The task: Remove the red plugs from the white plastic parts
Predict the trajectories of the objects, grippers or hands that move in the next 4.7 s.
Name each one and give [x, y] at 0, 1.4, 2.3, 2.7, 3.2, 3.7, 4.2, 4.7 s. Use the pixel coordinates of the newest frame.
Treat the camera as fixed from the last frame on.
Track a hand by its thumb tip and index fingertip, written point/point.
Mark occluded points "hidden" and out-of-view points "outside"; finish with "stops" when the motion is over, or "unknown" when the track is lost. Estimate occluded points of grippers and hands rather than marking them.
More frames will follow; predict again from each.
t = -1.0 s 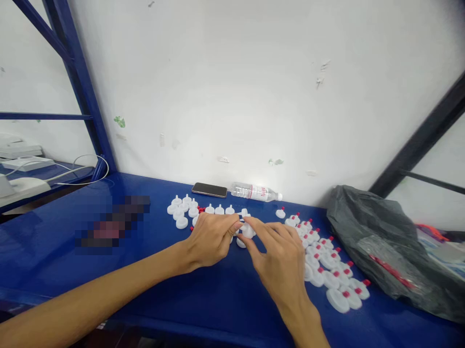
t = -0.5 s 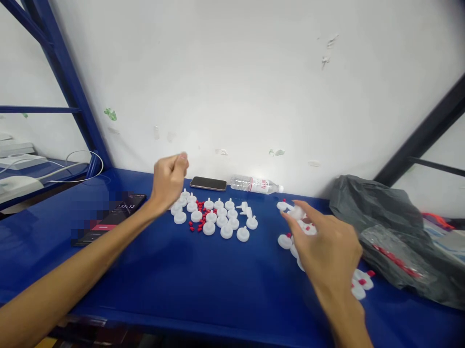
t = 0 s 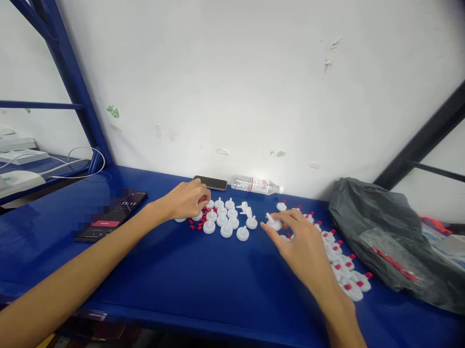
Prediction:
white plastic spout cap: [274, 223] [260, 242] stops
white plastic spout cap: hidden [297, 224] [249, 229] [246, 229] [300, 209] [278, 245] [257, 248] [257, 249]
left hand: [206, 201]/[205, 205] [218, 203]/[219, 206] [244, 230]/[243, 227] [240, 222]/[229, 235] [203, 184]/[198, 192] [203, 199]/[201, 209] [208, 195]/[206, 205] [215, 197]/[215, 205]
right hand: [266, 224]/[270, 219] [297, 231]/[296, 236] [243, 237]/[246, 216] [246, 230]/[241, 216] [295, 212]/[298, 201] [272, 246]/[273, 249] [251, 249]/[254, 246] [276, 234]/[276, 238]

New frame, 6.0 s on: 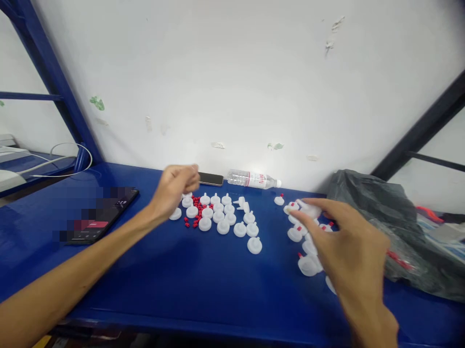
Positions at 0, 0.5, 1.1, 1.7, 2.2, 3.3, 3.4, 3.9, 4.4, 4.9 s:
white plastic spout cap: [310, 210] [238, 251] [231, 238] stops
white plastic spout cap: hidden hidden [308, 264] [279, 253] [250, 242] [262, 248] [252, 256] [238, 253] stops
white plastic spout cap: hidden hidden hidden hidden hidden hidden hidden hidden [309, 262] [247, 235]
small red plug: hidden hidden [299, 256] [267, 250] [238, 235] hidden hidden hidden hidden hidden
left hand: [201, 169]/[184, 188] [201, 197]/[197, 202] [203, 192]/[201, 200] [218, 198]/[220, 200] [241, 243]/[234, 243] [200, 195]/[198, 201] [200, 197]/[198, 202] [202, 190]/[204, 195] [211, 194]/[214, 196] [237, 243]/[245, 227]
right hand: [293, 209]/[301, 203] [235, 246]/[233, 248] [315, 252]/[315, 250] [271, 251]/[273, 250] [233, 252]/[235, 235] [258, 243]/[256, 243] [250, 252]/[244, 251] [269, 243]/[266, 238] [317, 253]/[318, 257] [258, 237]/[256, 238]

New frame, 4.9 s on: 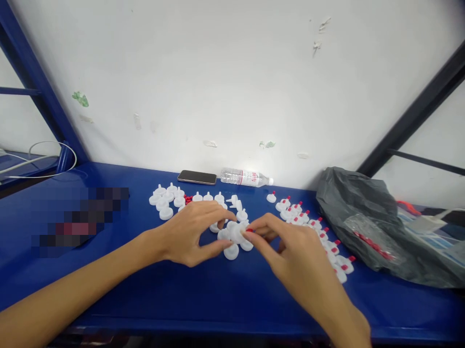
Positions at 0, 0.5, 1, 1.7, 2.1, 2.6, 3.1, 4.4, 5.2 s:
white plastic spout cap: [238, 233] [233, 223] [234, 232] [304, 208] [277, 232] [248, 239] stops
white plastic spout cap: hidden hidden hidden hidden hidden hidden [293, 241] [233, 221] [257, 206]
small red plug: [249, 230] [228, 210] [224, 222] hidden hidden hidden hidden hidden hidden
small red plug: hidden hidden hidden hidden hidden hidden [294, 233] [226, 216] [203, 204]
left hand: [228, 241]/[236, 225] [238, 234]/[213, 234] [235, 225]/[220, 231] [190, 180]/[180, 190] [194, 193]/[191, 200] [197, 193]/[194, 202] [201, 194]/[197, 203] [231, 231]/[234, 215] [201, 183]/[187, 205]
right hand: [249, 234]/[247, 236] [226, 247]/[228, 211] [238, 236]/[226, 212] [292, 207]/[293, 204] [267, 224]/[268, 229] [265, 236]/[256, 224] [296, 235]/[298, 240] [235, 227]/[231, 208] [264, 212]/[261, 197]

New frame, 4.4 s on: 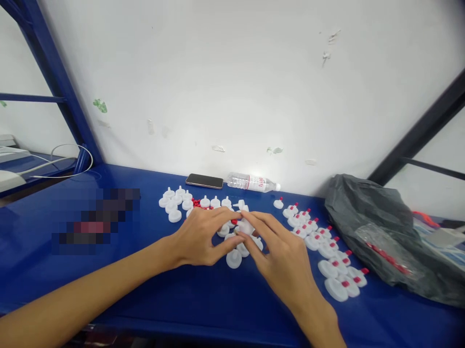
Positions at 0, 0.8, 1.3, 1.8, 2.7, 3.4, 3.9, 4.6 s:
white plastic spout cap: [245, 227] [268, 212] [276, 230] [256, 268] [251, 267] stops
white plastic spout cap: hidden hidden hidden hidden [324, 248] [272, 234] [247, 240] [276, 213]
small red plug: [235, 221] [213, 209] hidden hidden hidden hidden hidden hidden
left hand: [240, 236]/[242, 220] [211, 188]/[197, 209] [205, 202]/[201, 207] [207, 198]/[208, 203] [218, 201]/[225, 187] [227, 213]/[236, 207] [237, 235]/[233, 239] [215, 188]/[201, 205]
right hand: [244, 232]/[239, 213] [273, 218]/[270, 203] [272, 230]/[272, 230] [260, 260]/[255, 261] [314, 231]/[317, 237] [260, 226]/[266, 223] [236, 242]/[237, 226] [275, 216]/[274, 204]

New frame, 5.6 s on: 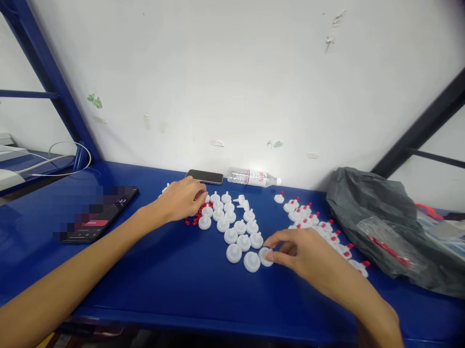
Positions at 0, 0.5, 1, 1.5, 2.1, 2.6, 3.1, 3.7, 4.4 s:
white plastic spout cap: hidden [319, 231] [278, 229] [247, 241] [249, 237] [241, 225] [253, 219] [289, 213] [270, 227]
small red plug: hidden hidden [285, 224] [238, 231] hidden hidden hidden hidden hidden
left hand: [207, 193]/[201, 202] [210, 196]/[205, 205] [219, 203]/[216, 210] [239, 237]/[234, 237] [244, 235]/[230, 244] [247, 211]/[219, 228] [236, 200]/[208, 215] [203, 194]/[201, 197] [212, 191]/[204, 169]
right hand: [269, 249]/[266, 249] [314, 232]/[313, 230] [282, 225]/[284, 229] [242, 244]/[244, 209] [239, 247]/[241, 230] [243, 230]/[245, 216] [269, 217]/[269, 205] [285, 212]/[287, 212] [275, 224]/[271, 225]

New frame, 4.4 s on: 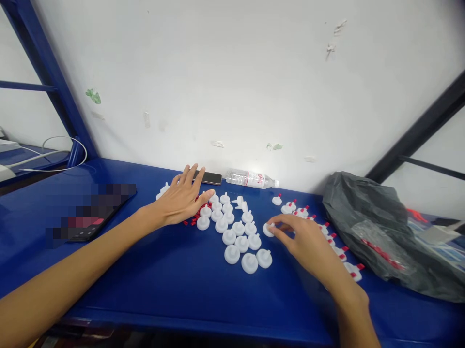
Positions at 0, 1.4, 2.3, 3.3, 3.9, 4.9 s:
white plastic spout cap: [269, 229] [264, 227] [251, 216] stops
white plastic spout cap: hidden hidden hidden [298, 228] [278, 224] [239, 225]
small red plug: hidden hidden hidden hidden [286, 220] [253, 225]
left hand: [211, 192]/[204, 170] [213, 192]/[208, 196] [211, 192]/[208, 198] [211, 189]/[210, 189] [217, 200]/[223, 194] [248, 239]/[246, 221]
right hand: [273, 226]/[269, 227] [274, 228]/[266, 221] [266, 234]/[261, 221] [303, 223]/[298, 217] [282, 221]/[278, 222] [248, 226]/[250, 233]

